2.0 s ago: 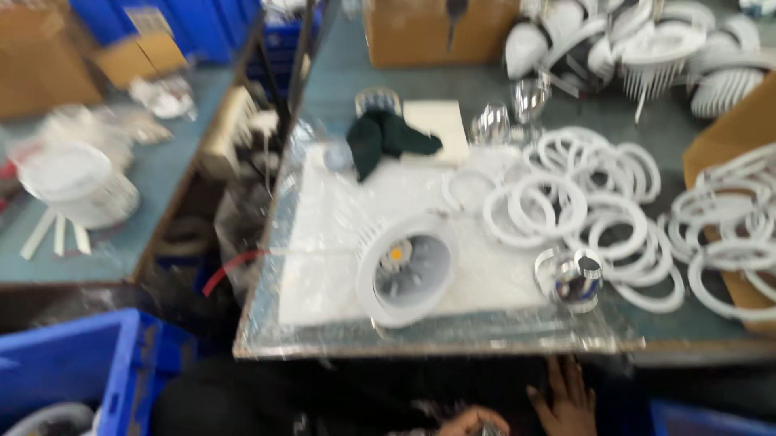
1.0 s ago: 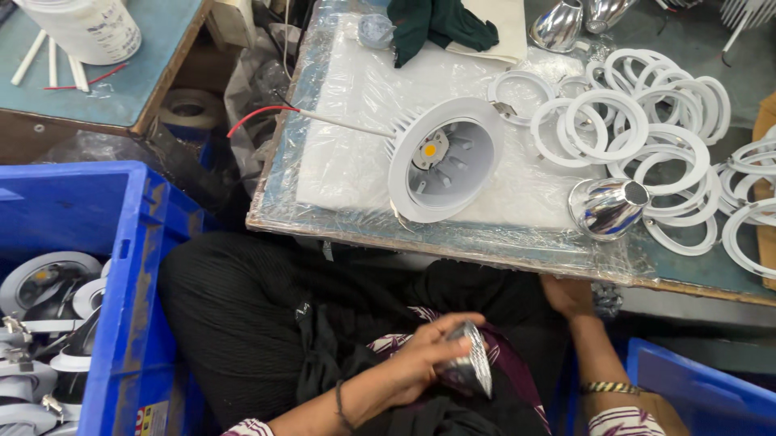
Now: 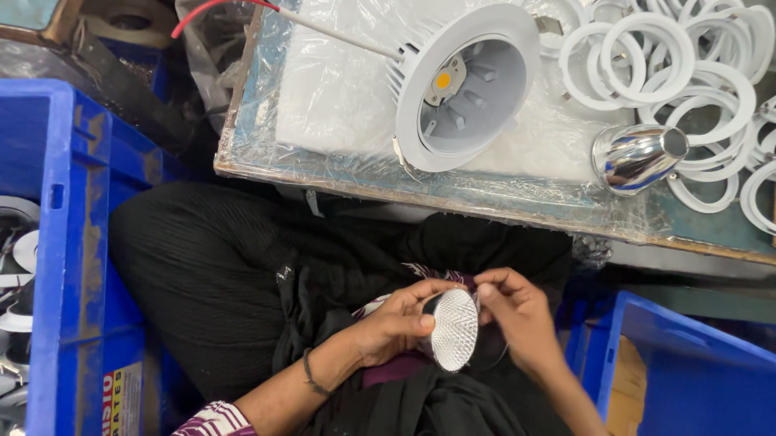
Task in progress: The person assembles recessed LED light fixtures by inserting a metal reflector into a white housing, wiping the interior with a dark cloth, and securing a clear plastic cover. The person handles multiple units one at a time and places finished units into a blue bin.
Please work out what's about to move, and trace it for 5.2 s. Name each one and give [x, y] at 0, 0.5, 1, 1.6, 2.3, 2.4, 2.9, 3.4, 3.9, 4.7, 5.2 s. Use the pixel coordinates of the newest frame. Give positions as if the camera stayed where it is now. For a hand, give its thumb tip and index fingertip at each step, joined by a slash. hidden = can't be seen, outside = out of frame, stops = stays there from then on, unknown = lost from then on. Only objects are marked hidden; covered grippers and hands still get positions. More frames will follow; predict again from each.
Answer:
chrome reflector cup: [449, 328] [444, 337] [432, 305] [438, 307] [407, 287] [408, 287] [406, 288] [409, 295] [407, 291] [399, 293] [401, 293]
larger clear round cover: [483, 339] [481, 361] [518, 319] [482, 303] [508, 307] [504, 302] [514, 288] [515, 286] [505, 280] hidden hidden
left hand: [431, 319]/[460, 288] [430, 347]/[455, 296] [414, 301]/[435, 271] [420, 282]/[443, 279] [386, 268]/[408, 278] [387, 268]/[408, 278] [387, 268]/[406, 279] [394, 279]/[411, 272] [391, 274]/[409, 267] [384, 276]/[401, 273] [386, 275]/[403, 283]
right hand: [485, 288]/[477, 283] [472, 382]/[467, 318] [554, 323]/[491, 271] [490, 342]/[487, 256] [576, 298]/[521, 252] [569, 298]/[520, 252] [577, 305]/[566, 290] [578, 299]/[536, 254] [563, 300]/[544, 286] [525, 220]/[527, 210] [524, 316]/[543, 291]

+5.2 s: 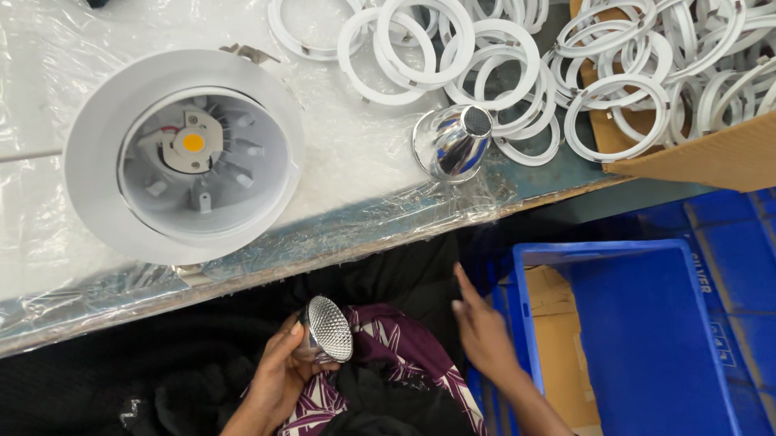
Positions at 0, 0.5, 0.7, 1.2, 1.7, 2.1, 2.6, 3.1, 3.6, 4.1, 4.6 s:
chrome reflector cup: [324, 331] [320, 325] [324, 329] [328, 324] [316, 316] [322, 326] [341, 318] [336, 330] [353, 330] [349, 334] [358, 335]
smaller clear round cover: hidden hidden hidden [498, 297] [456, 287] [481, 289] [378, 319] [367, 323] [366, 324] [362, 328] [369, 336]
left hand: [299, 322]/[324, 317] [298, 320]/[319, 306] [301, 321]/[319, 304] [305, 315]/[322, 303] [288, 310]/[312, 299] [293, 320]/[316, 304] [296, 312]/[340, 287] [296, 320]/[337, 291] [322, 305]/[351, 308] [327, 308]/[356, 305] [332, 341]/[342, 283]
right hand: [455, 296]/[464, 263] [400, 234]/[409, 209] [417, 191]/[421, 174] [519, 290]/[513, 272] [498, 277]/[510, 282] [500, 284]/[501, 286] [383, 333]/[402, 324] [360, 377]/[371, 339] [374, 372]/[369, 299] [369, 376]/[363, 300] [366, 376]/[375, 314]

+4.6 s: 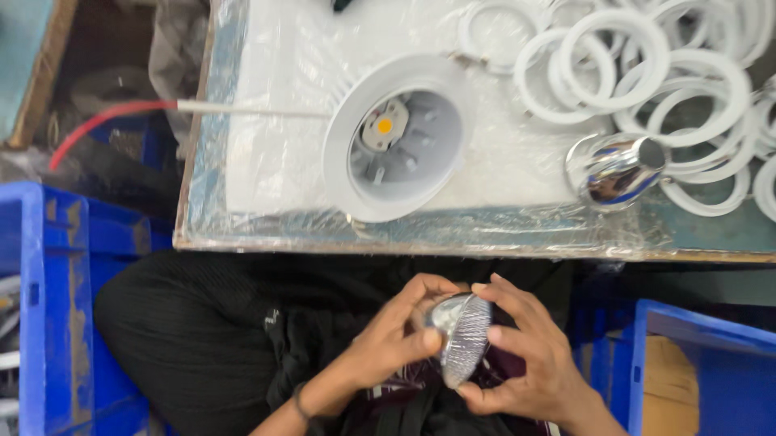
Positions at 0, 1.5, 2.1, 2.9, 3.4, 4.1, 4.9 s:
white LED light housing: [395, 137] [395, 137] [395, 137] [401, 216] [375, 235] [378, 187] [369, 184]
chrome reflector cup: [458, 337] [446, 291] [449, 267] [609, 248] [485, 191] [393, 189] [372, 176]
smaller clear round cover: [468, 340] [446, 291] [470, 267] [670, 244] [525, 194] [404, 188] [375, 175]
left hand: [437, 333]/[451, 285] [443, 298]/[416, 247] [429, 274]/[377, 209] [390, 157]/[414, 111] [361, 189]/[345, 99] [339, 119]/[345, 94] [330, 112]/[341, 94]
right hand: [453, 376]/[484, 322] [480, 289]/[470, 236] [479, 280]/[469, 241] [656, 325]/[696, 227] [491, 254]/[552, 146] [414, 257]/[378, 147] [383, 254]/[336, 164]

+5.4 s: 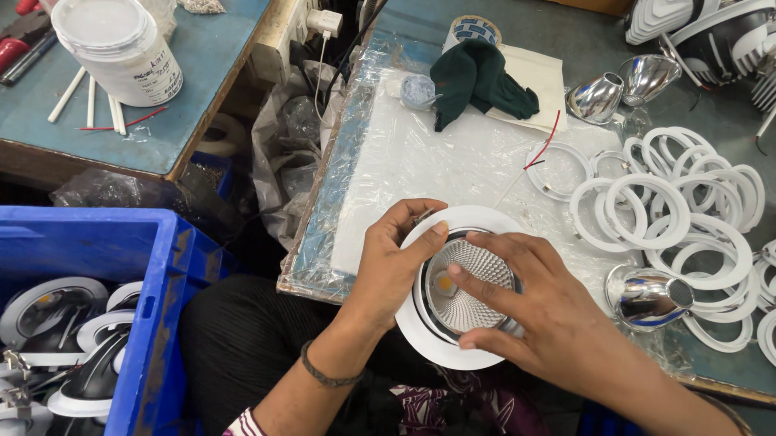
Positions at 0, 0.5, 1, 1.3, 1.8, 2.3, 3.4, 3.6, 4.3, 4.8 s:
white LED light housing: [462, 288] [465, 299] [468, 313] [462, 314] [454, 300] [444, 280] [433, 247] [424, 235] [449, 238] [470, 246]
chrome reflector cup: [469, 286] [466, 303] [466, 311] [461, 315] [460, 304] [446, 281] [431, 243] [421, 230] [448, 232] [473, 239]
smaller clear round cover: [472, 286] [466, 303] [466, 311] [461, 315] [460, 304] [446, 281] [431, 243] [421, 230] [448, 232] [473, 239]
white plastic retaining ring: [646, 212] [646, 212] [646, 212] [646, 212] [646, 212] [646, 212] [646, 212] [646, 212] [688, 170] [502, 240]
left hand: [444, 228]/[446, 210] [454, 290]/[450, 230] [452, 296]/[452, 241] [460, 295]/[450, 246] [462, 269]/[451, 224] [437, 224]/[431, 213] [394, 254]/[396, 188] [385, 239]/[391, 181] [405, 203]/[409, 176] [421, 213]/[431, 185]
right hand: [463, 346]/[448, 271] [468, 357]/[459, 290] [476, 343]/[537, 226] [474, 353]/[522, 219] [458, 349]/[458, 242] [448, 322]/[448, 212] [559, 217]/[554, 181] [625, 228]/[627, 153] [651, 202]/[675, 129] [499, 297]/[492, 189]

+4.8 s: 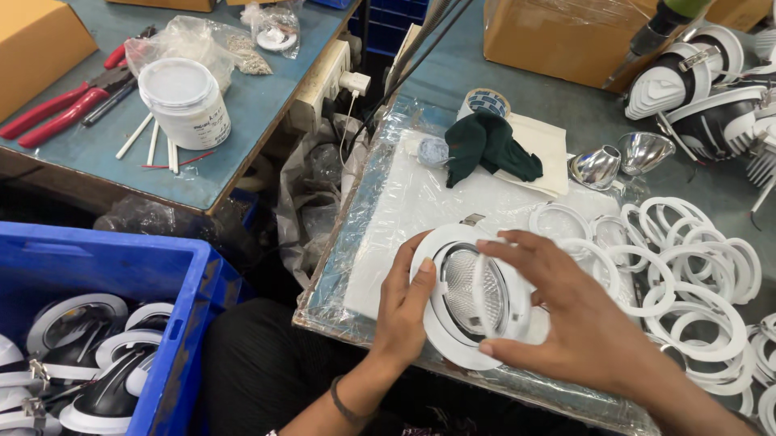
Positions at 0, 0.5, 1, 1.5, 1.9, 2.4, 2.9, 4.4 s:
white LED light housing: [470, 297] [470, 304] [471, 306] [467, 307] [455, 301] [467, 287] [474, 268] [479, 296]
chrome reflector cup: [474, 291] [475, 303] [478, 303] [473, 304] [463, 297] [467, 281] [481, 262] [483, 289]
smaller clear round cover: [474, 291] [475, 303] [478, 303] [473, 304] [463, 297] [467, 281] [481, 262] [483, 289]
white plastic retaining ring: [500, 294] [476, 301] [480, 301] [472, 300] [461, 293] [467, 278] [480, 260] [482, 287]
left hand: [427, 262]/[438, 237] [431, 272]/[442, 242] [433, 276]/[443, 245] [429, 285]/[438, 250] [415, 279]/[426, 249] [418, 249]/[443, 229] [471, 388]/[497, 285] [493, 371]/[494, 301]
right hand: [496, 348]/[492, 246] [469, 358]/[458, 261] [470, 356]/[456, 257] [461, 371]/[461, 250] [448, 365]/[461, 242] [432, 321]/[479, 218] [477, 298]/[514, 202] [487, 250]/[477, 232]

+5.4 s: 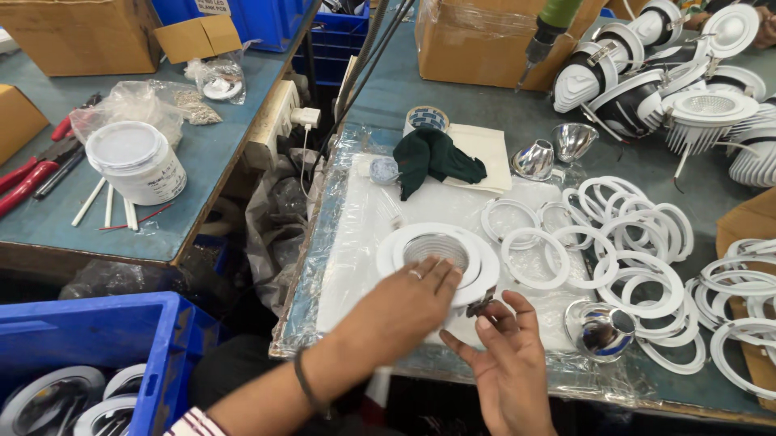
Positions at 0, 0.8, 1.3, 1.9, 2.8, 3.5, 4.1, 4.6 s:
white LED light housing: [436, 266] [459, 306] [462, 309] [458, 303] [454, 297] [461, 312] [450, 313] [455, 328]
chrome reflector cup: [436, 257] [461, 295] [463, 299] [459, 299] [454, 293] [461, 309] [451, 310] [455, 325]
smaller clear round cover: [436, 257] [461, 295] [463, 299] [459, 299] [454, 293] [461, 309] [451, 310] [455, 325]
white plastic retaining ring: [436, 258] [461, 298] [463, 301] [459, 299] [454, 294] [461, 309] [451, 310] [455, 325]
left hand: [434, 311]/[454, 264] [467, 344]/[481, 306] [468, 345]/[483, 308] [458, 343]/[458, 334] [439, 349]/[454, 331] [446, 385]/[423, 328] [434, 334]/[423, 277] [428, 284]/[426, 256]
right hand: [488, 322]/[504, 293] [467, 251]/[442, 240] [459, 262]/[447, 254] [433, 265]/[434, 253] [462, 263]/[442, 240] [493, 308]/[485, 258] [485, 308]/[483, 262] [486, 358]/[492, 315]

